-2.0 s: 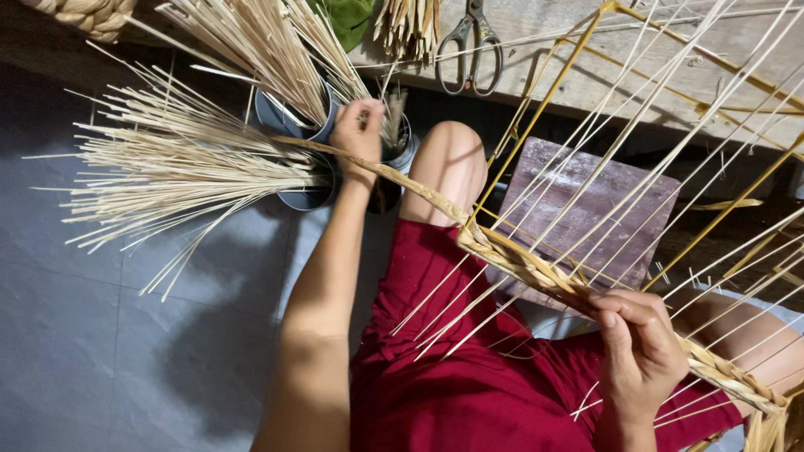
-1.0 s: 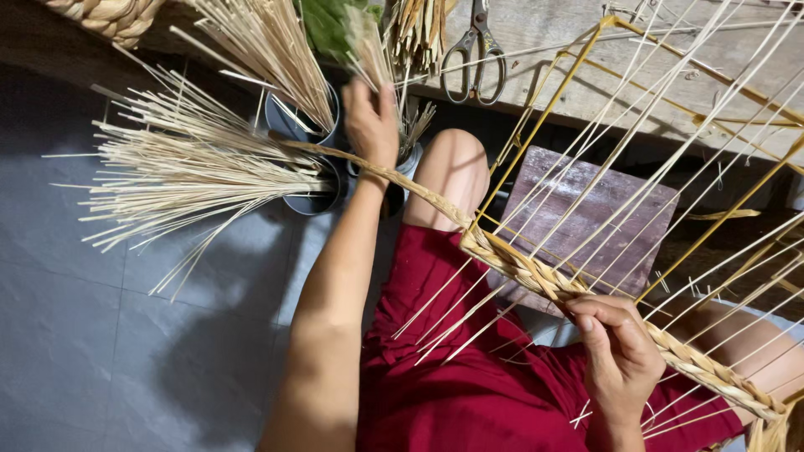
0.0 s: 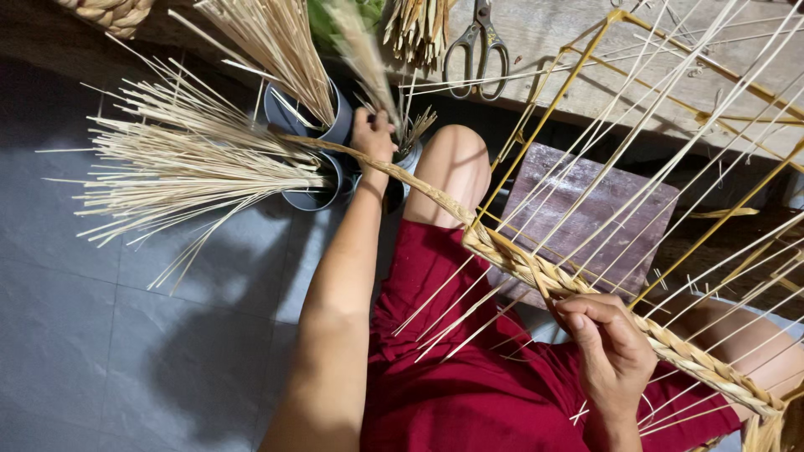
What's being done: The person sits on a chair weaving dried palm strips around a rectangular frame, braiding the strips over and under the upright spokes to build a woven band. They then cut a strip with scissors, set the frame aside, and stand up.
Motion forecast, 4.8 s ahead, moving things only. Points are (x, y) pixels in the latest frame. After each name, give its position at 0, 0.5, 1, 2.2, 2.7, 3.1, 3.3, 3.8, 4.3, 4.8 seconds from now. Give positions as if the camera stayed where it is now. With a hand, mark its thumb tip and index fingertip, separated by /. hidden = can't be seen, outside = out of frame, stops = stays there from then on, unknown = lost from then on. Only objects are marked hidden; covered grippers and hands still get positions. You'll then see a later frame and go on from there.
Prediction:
small bundle of thin pale sticks: (371, 73) (409, 85) (396, 80) (405, 127) (404, 126) (379, 96) stops
single thin pale spoke stick: hidden hidden hidden (435, 129) (474, 117) (685, 288) (757, 346) (591, 451) outside outside
left hand: (384, 102)/(381, 107) (403, 116)/(396, 113) (395, 104)/(368, 73) (411, 134)/(416, 122) (411, 135)/(416, 123) (398, 186)/(373, 156) (450, 288)/(466, 267) (526, 277)/(558, 258) (601, 370)/(604, 363) (601, 346)/(606, 363)
right hand: (574, 313)/(567, 304) (567, 315)/(562, 305) (562, 315)/(556, 306) (447, 148)/(451, 100) (540, 111)/(537, 101) unknown

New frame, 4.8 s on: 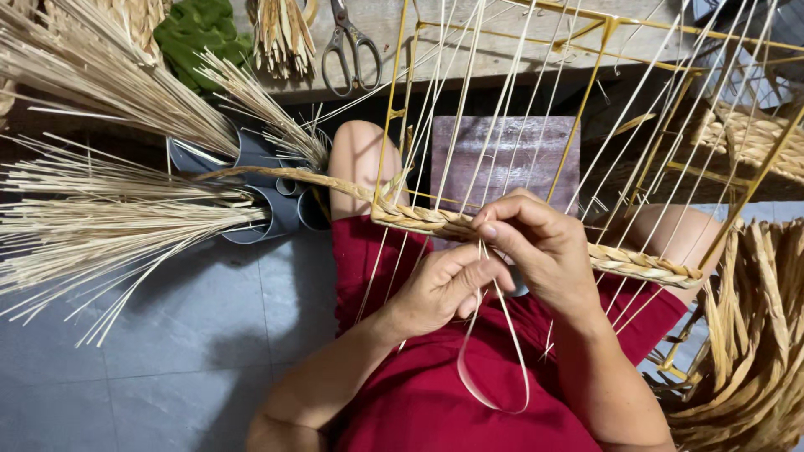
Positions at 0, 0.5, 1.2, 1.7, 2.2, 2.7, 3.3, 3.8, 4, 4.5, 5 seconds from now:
single thin pale spoke stick: (496, 407) (408, 266) (431, 240) (567, 138) (405, 139) (350, 151) (318, 165) (336, 245) (344, 231) (353, 255) hidden
left hand: (486, 261)/(501, 277) (305, 193)/(333, 201) (306, 218)/(333, 199) (363, 200)/(383, 200) (364, 198)/(373, 184) (360, 188)/(376, 185) (329, 212)/(334, 207) (340, 244)/(336, 234) (346, 245)/(347, 238) (349, 198)/(356, 192) (353, 216)/(353, 200)
right hand: (494, 226)/(485, 219) (484, 288)/(477, 275) (550, 231)/(552, 247) (599, 244)/(593, 242) (407, 213)/(403, 215) (373, 237)/(373, 231) (383, 219)/(385, 211) (359, 205)/(356, 190) (357, 204)/(344, 188) (361, 196)/(366, 187) (365, 192)/(355, 180)

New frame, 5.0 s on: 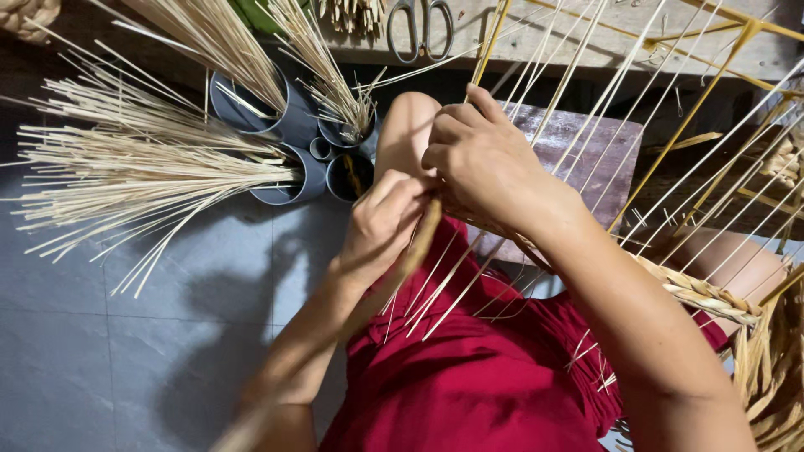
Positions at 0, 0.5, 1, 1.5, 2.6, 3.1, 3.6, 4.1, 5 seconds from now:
left hand: (425, 200)/(431, 183) (448, 197)/(455, 185) (449, 186)/(453, 175) (442, 175)/(448, 172) (468, 172)/(468, 171) (480, 197)/(485, 194) (469, 174)/(471, 175) (492, 191)/(501, 185) (429, 208)/(433, 187)
right hand: (442, 176)/(432, 161) (488, 224)/(493, 189) (487, 209)/(480, 186) (516, 179)/(506, 182) (530, 250)/(541, 242) (542, 234)/(533, 218) (498, 185)/(492, 174) (524, 211)/(537, 194) (532, 233)/(557, 233)

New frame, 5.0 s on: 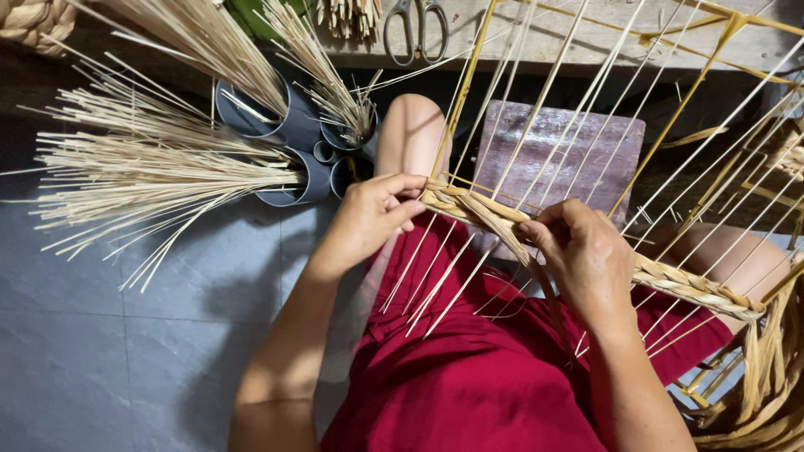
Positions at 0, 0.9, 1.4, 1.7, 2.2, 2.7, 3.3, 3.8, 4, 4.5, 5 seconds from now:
yellow rectangular basket frame with spokes and woven band: (634, 157) (637, 168) (624, 158) (619, 159) (653, 162) (653, 162) (643, 165) stops
long dried palm strip: hidden hidden hidden outside outside (645, 311) (567, 236) (630, 309) (631, 311) (627, 317) (593, 253)
left hand: (421, 205)/(425, 184) (467, 192)/(471, 162) (435, 160)/(429, 153) (437, 172)/(431, 178) (461, 168)/(459, 161) (596, 290)/(606, 280) (480, 185)/(481, 169) (467, 202)/(465, 191) (469, 207)/(467, 196) (482, 188)/(478, 179) (497, 198)/(501, 188)
right hand: (522, 228)/(548, 228) (553, 235)/(568, 229) (754, 268)/(756, 260) outside outside (636, 327)/(651, 302) (543, 229)/(554, 222) (499, 205)/(512, 198) (490, 206)/(498, 186) (483, 201)/(498, 193) (548, 257)/(555, 241)

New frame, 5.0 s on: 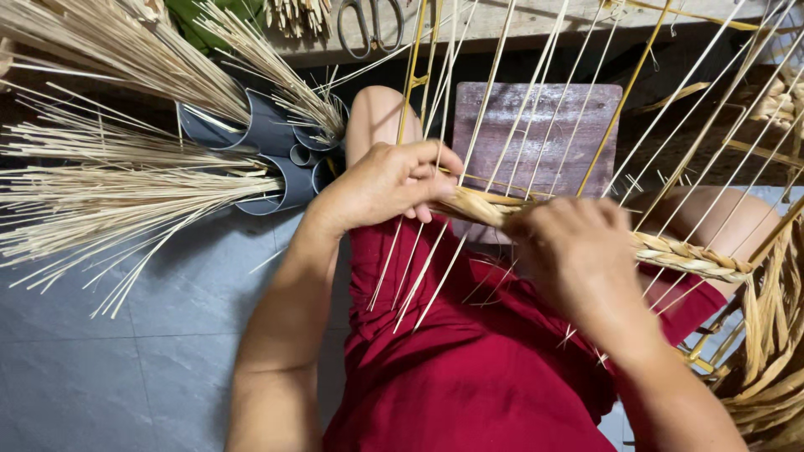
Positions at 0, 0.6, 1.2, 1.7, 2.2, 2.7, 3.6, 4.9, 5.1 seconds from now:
long dried palm strip: (553, 232) hidden hidden (559, 276) (620, 308) (574, 227) (610, 226) (706, 249) (709, 251)
left hand: (452, 186)/(456, 175) (442, 178)/(447, 174) (453, 179)/(457, 177) (468, 164)/(470, 178) (462, 173)/(455, 139) (478, 193)/(488, 192) (471, 187)/(474, 175) (509, 182)/(498, 186) (500, 171)/(494, 179)
right hand: (509, 241)/(513, 224) (479, 162)/(487, 138) (482, 181)/(484, 162) (537, 223)/(547, 212) (512, 244)/(536, 210) (536, 216)/(537, 210) (510, 153)/(509, 131) (523, 216)/(540, 179) (518, 211)/(528, 199)

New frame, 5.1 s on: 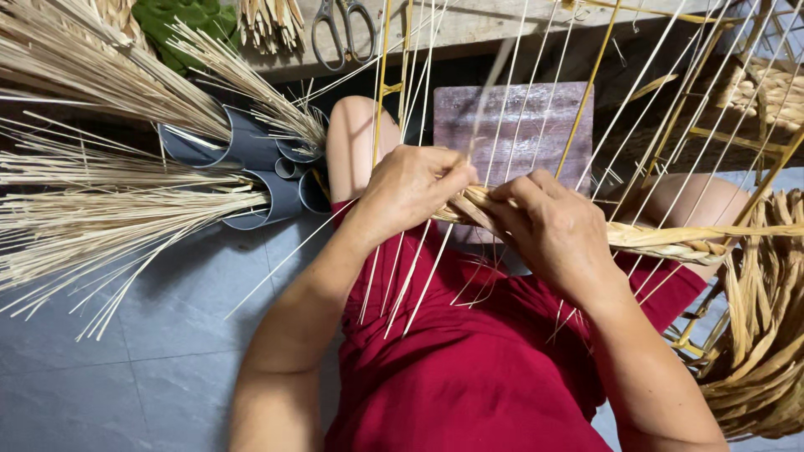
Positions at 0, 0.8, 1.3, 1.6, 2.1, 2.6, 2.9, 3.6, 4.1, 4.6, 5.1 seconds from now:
long dried palm strip: (672, 235) (675, 240) (683, 239) (695, 245) (683, 252) (692, 249) (695, 246) (648, 162) (650, 203) (662, 190) (651, 238)
left hand: (471, 170)/(467, 179) (469, 174)/(471, 158) (480, 180)/(471, 173) (467, 185)/(470, 184) (486, 186)/(482, 187) (489, 174)/(495, 175) (473, 175)/(478, 152) (515, 185)/(506, 184) (495, 186)/(501, 181) (509, 183)/(507, 182) (522, 176)/(526, 189)
right hand: (491, 208)/(499, 197) (513, 247)/(520, 231) (527, 198)/(527, 183) (504, 173)/(508, 149) (538, 185)/(546, 159) (552, 217)/(571, 210) (555, 238)/(578, 216) (623, 208)/(640, 203) (533, 166)/(536, 149) (653, 183)/(612, 168) (600, 233)/(611, 223)

